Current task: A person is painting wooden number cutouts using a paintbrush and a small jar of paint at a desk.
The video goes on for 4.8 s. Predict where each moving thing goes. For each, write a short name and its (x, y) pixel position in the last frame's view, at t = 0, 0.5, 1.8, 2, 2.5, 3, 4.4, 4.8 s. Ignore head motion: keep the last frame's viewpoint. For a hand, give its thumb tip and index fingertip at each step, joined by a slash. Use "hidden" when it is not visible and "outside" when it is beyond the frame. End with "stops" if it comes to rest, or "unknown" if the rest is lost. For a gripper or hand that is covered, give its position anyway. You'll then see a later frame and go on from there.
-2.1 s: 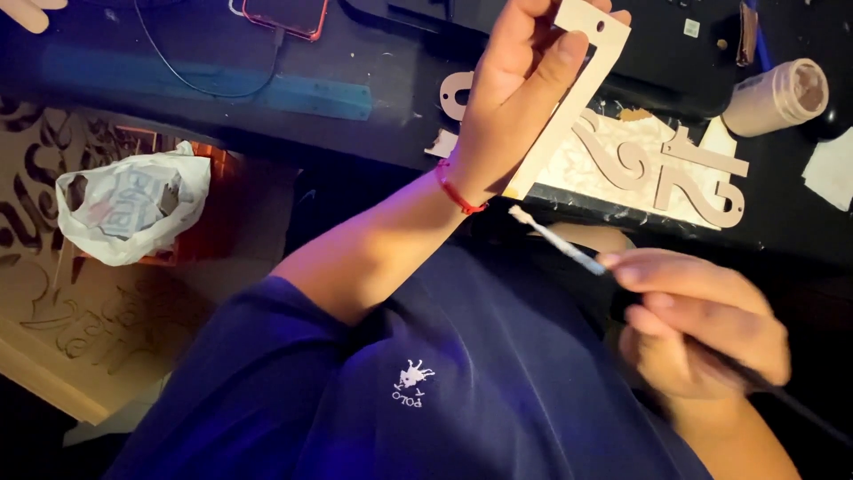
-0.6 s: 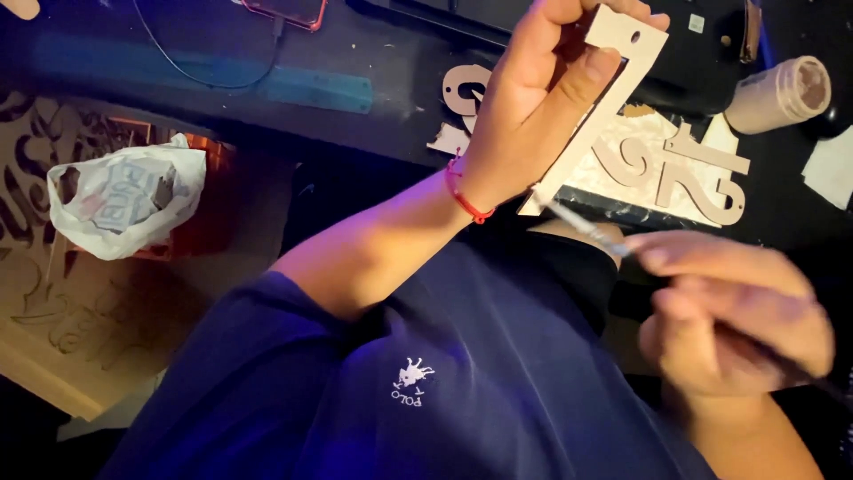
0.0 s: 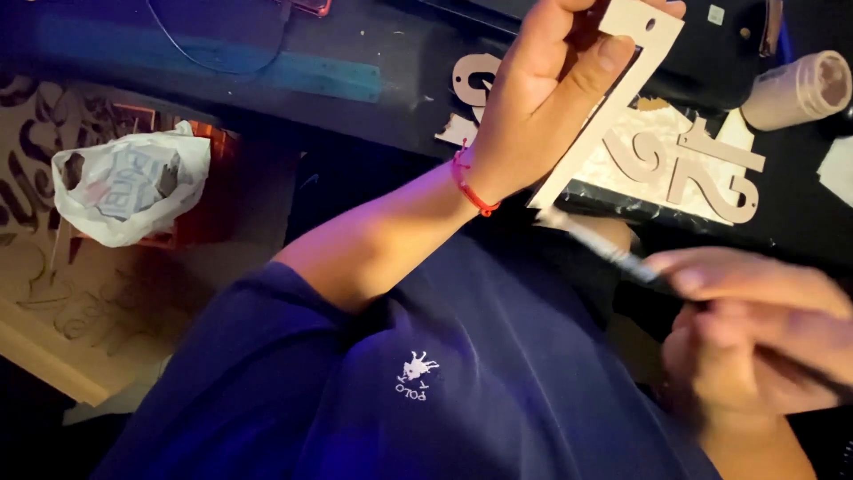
black-handled paintbrush: (693, 293) (718, 279) (695, 291) (741, 235) (732, 246) (726, 280) outside outside
wooden number 7 cutout: (610, 107) (606, 116) (596, 131) (597, 133) (597, 134) (591, 140) (566, 205) (565, 203)
left hand: (622, 46)/(638, 3) (629, 49)/outside (628, 63)/(641, 5) (621, 65)/(636, 10) (623, 66)/(638, 12) (620, 72)/(635, 15) (657, 152)/(674, 117) (665, 151)/(679, 119)
right hand: (710, 325)/(710, 313) (714, 286)/(741, 288) (707, 291)/(721, 288) (767, 260)/(767, 262) (766, 279)/(757, 275) (772, 302)/(770, 294) outside outside

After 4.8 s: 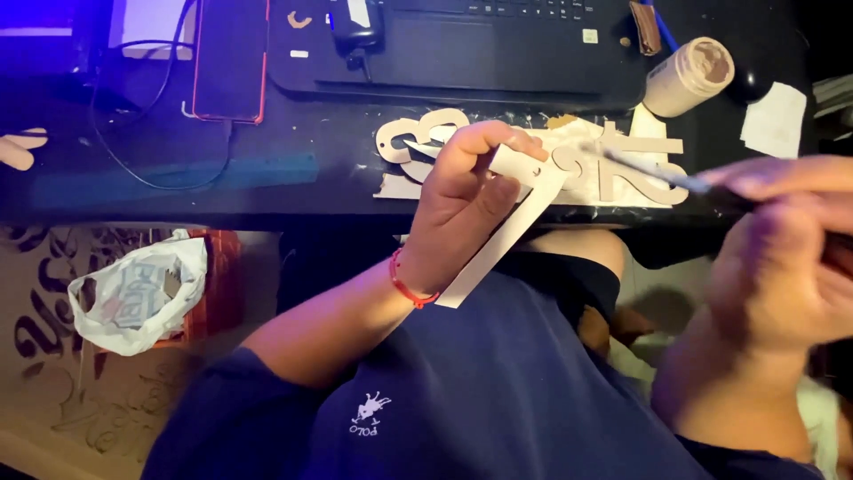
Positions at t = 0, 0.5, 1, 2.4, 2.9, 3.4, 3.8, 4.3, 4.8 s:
black-handled paintbrush: (740, 200) (704, 230) (757, 238) (806, 295) outside outside outside outside outside
wooden number 7 cutout: (513, 224) (509, 224) (460, 191) (495, 171) stops
wooden number 2 cutout: (640, 184) (640, 184) (640, 184) (640, 184) (640, 184) (658, 187) (767, 205) (830, 223) (716, 231)
left hand: (509, 180)/(523, 149) (507, 178)/(522, 147) (425, 169)/(423, 163) (455, 251)/(451, 125) (551, 230)/(548, 160) (628, 172)/(637, 172) (748, 186)/(751, 183) (775, 193)/(771, 196) (707, 279)/(740, 284)
right hand: (773, 204)/(754, 224) (734, 218)/(736, 227) (768, 238)/(747, 242) (833, 296)/(792, 294) outside outside outside outside outside

